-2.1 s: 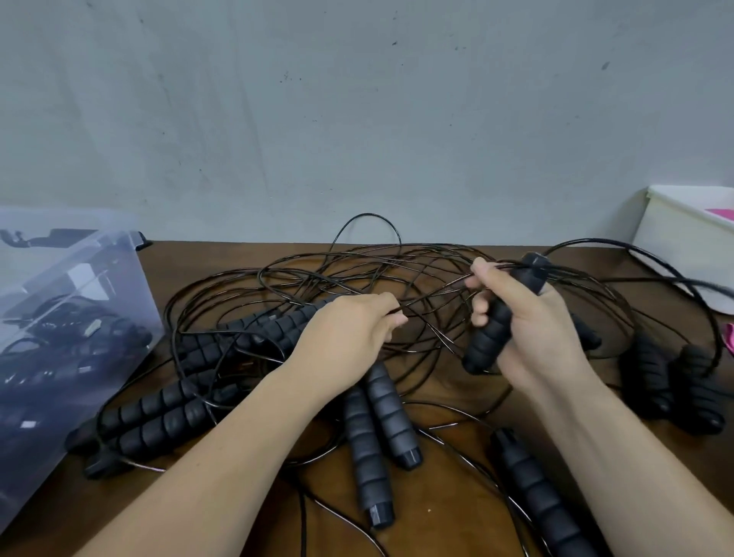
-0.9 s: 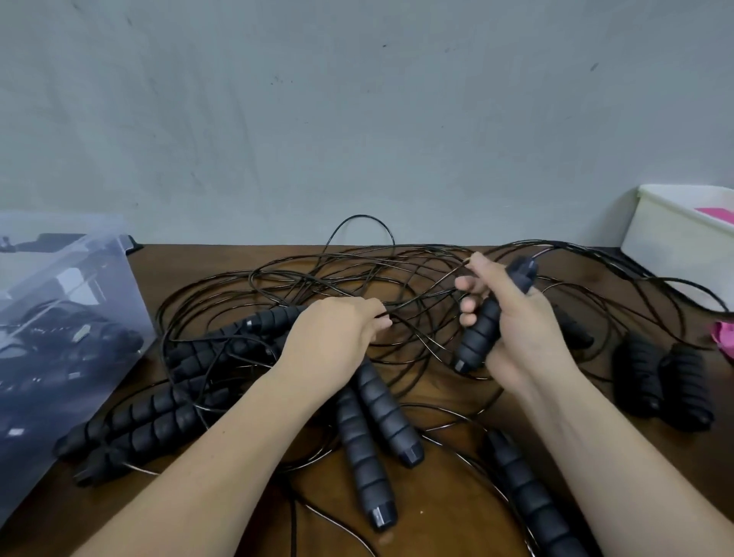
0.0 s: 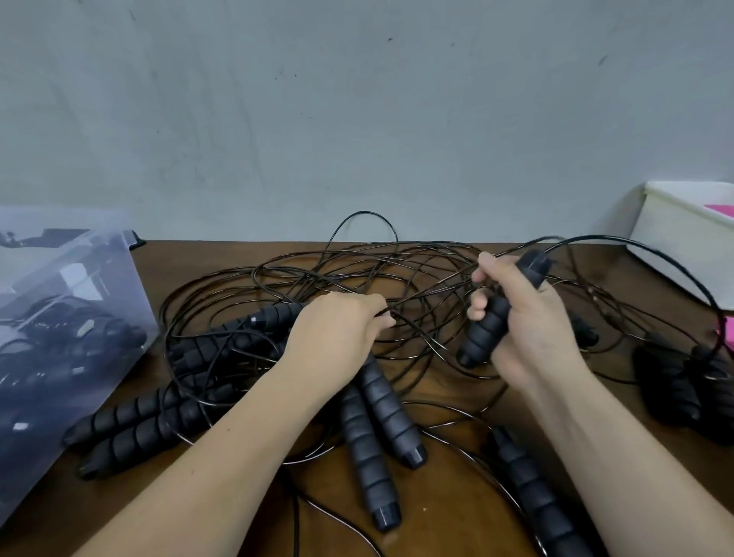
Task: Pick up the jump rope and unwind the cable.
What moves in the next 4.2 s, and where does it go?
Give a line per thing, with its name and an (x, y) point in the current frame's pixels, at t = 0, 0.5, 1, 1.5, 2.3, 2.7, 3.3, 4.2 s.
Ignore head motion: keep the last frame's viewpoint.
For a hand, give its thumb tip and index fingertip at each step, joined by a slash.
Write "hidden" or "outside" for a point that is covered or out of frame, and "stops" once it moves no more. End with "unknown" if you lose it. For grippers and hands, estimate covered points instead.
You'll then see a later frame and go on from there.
black jump rope with foam handles: (502, 310) (451, 332) (486, 316) (454, 331) (454, 332) (487, 316) (497, 310) (491, 311)
left hand: (392, 312)/(378, 320) (389, 314)/(389, 321) (393, 314)/(376, 323) (404, 312)/(391, 319) (406, 317)/(392, 323) (405, 314)/(383, 323) (412, 324)/(391, 329) (416, 326)/(403, 326)
right hand: (483, 259)/(495, 272) (412, 308)/(417, 314) (460, 273)/(470, 285) (415, 307)/(418, 314) (414, 308)/(417, 315) (458, 271)/(466, 280) (464, 268)/(483, 284) (455, 277)/(473, 286)

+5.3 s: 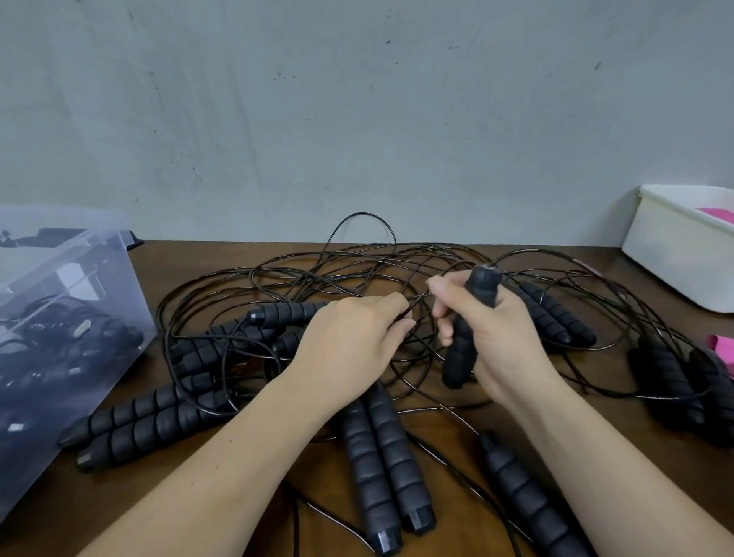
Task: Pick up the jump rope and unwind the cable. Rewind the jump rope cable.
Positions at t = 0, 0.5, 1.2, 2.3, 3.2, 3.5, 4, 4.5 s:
black jump rope with foam handles: (470, 326) (486, 316) (487, 315) (477, 324) (438, 350) (430, 345) (420, 345) (414, 315)
left hand: (412, 318)/(395, 325) (415, 322)/(411, 321) (425, 336)/(419, 333) (418, 334)/(407, 337) (404, 297)/(396, 308) (392, 292)/(388, 301) (379, 283)/(380, 296) (378, 274)/(369, 273)
right hand: (436, 287)/(441, 291) (454, 278)/(468, 289) (454, 278)/(470, 285) (447, 280)/(454, 282) (443, 291)/(430, 314) (432, 303)/(422, 310) (416, 301)/(421, 304) (396, 347)/(417, 267)

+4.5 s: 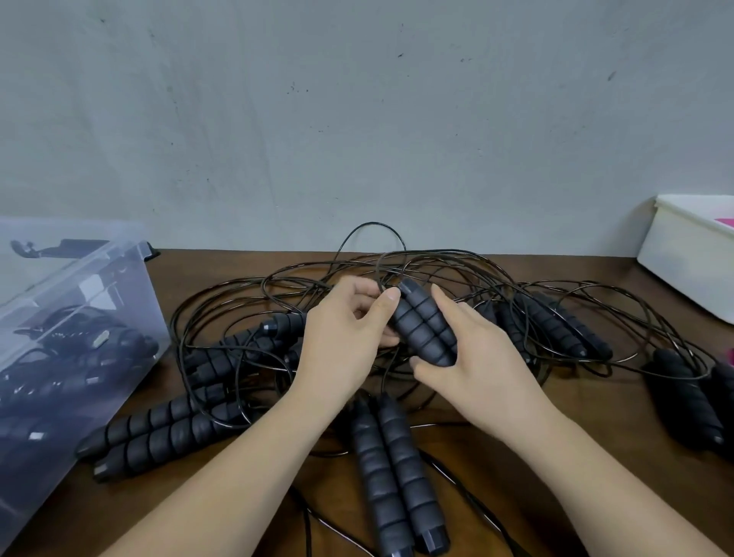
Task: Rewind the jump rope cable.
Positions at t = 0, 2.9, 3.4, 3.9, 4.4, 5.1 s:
black jump rope with foam handles: (427, 328) (391, 143) (491, 81) (381, 249) (458, 123) (416, 148)
left hand: (390, 287)/(381, 286) (414, 213)/(432, 245) (409, 126)/(380, 179) (369, 146)/(361, 166) (418, 158)/(428, 215) (423, 176)/(407, 214)
right hand: (409, 361)/(430, 279) (423, 114)/(412, 118) (482, 91)/(488, 87) (390, 235)/(395, 257) (507, 114)/(468, 145) (425, 162)/(427, 166)

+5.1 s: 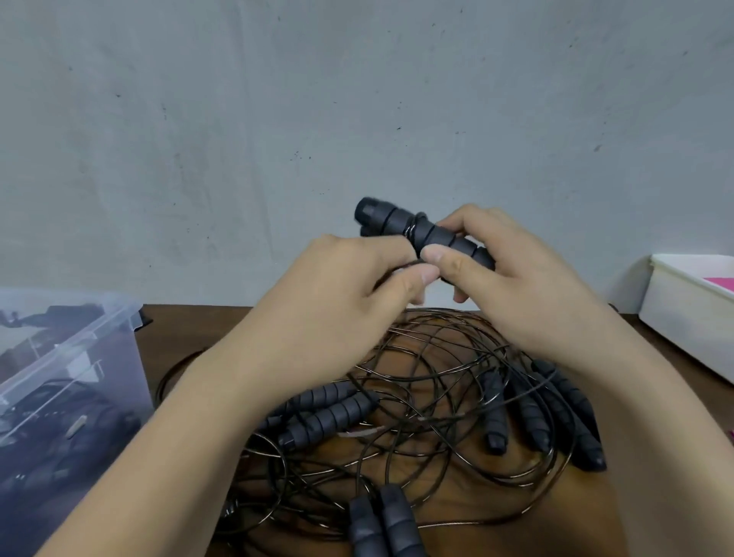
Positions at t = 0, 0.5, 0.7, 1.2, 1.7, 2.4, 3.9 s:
black jump rope with foam handles: (422, 237) (400, 352) (408, 281) (446, 179) (415, 298) (440, 272) (408, 323)
left hand: (432, 269)/(415, 305) (394, 288)/(370, 294) unknown
right hand: (432, 249)/(433, 250) (431, 342)/(412, 355) (468, 300)/(425, 296) (470, 209)/(488, 196) (417, 316)/(423, 296) (443, 298)/(478, 271) (427, 350)/(444, 308)

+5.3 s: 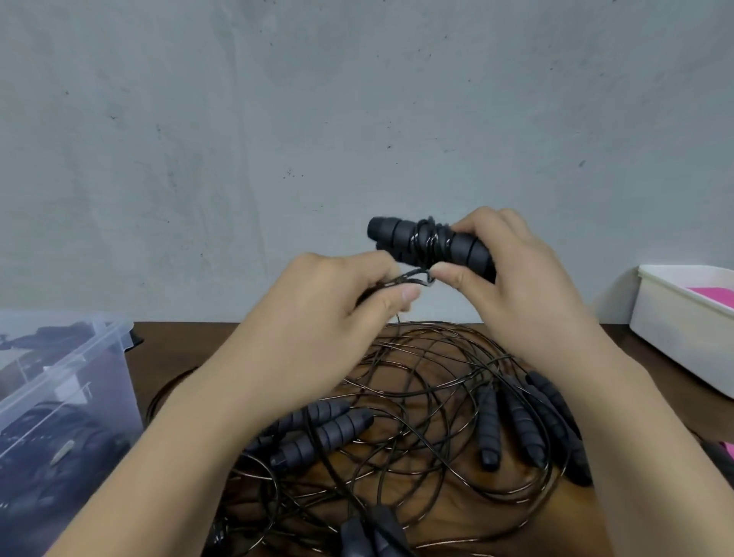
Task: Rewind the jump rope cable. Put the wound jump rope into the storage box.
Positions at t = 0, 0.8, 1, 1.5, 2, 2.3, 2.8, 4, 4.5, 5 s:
black jump rope with foam handles: (431, 245) (393, 273) (420, 213) (417, 244) (391, 350) (387, 298) (426, 229) (407, 223) (358, 257) (138, 340)
left hand: (415, 285)/(402, 316) (356, 331)/(362, 339) (424, 292)/(421, 343) (416, 286)/(415, 313) (380, 284)/(369, 292) (366, 296)/(363, 313) (433, 316)/(417, 341) (376, 262)/(386, 311) (338, 212)/(375, 243) (143, 277)/(192, 312)
right hand: (439, 267)/(452, 248) (440, 304)/(420, 279) (455, 250)/(455, 226) (446, 267)/(446, 248) (444, 351)/(417, 333) (448, 305)/(410, 284) (450, 247)/(480, 228) (449, 228)/(473, 209) (415, 294)/(405, 274) (241, 407)/(222, 361)

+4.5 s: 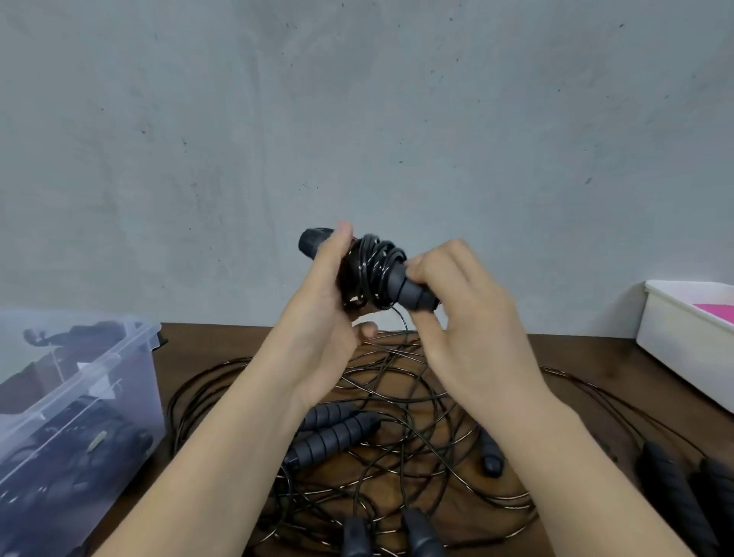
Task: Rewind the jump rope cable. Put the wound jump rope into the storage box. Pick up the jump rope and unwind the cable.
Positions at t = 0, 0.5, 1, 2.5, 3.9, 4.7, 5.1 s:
black jump rope with foam handles: (372, 272) (178, 344) outside (40, 415) (10, 422) stops
black jump rope with foam handles: (389, 537) (389, 537) (389, 537) (389, 537) (389, 537) (431, 547) (454, 450)
left hand: (354, 229)/(386, 257) (184, 288)/(221, 318) outside (85, 388)/(94, 372) (98, 345)/(134, 323) (381, 529)/(392, 506) (397, 427)/(401, 429)
right hand: (422, 306)/(413, 288) (263, 405)/(248, 363) (42, 429)/(35, 379) outside/(29, 423) (249, 427)/(230, 378) outside (449, 472)/(448, 465)

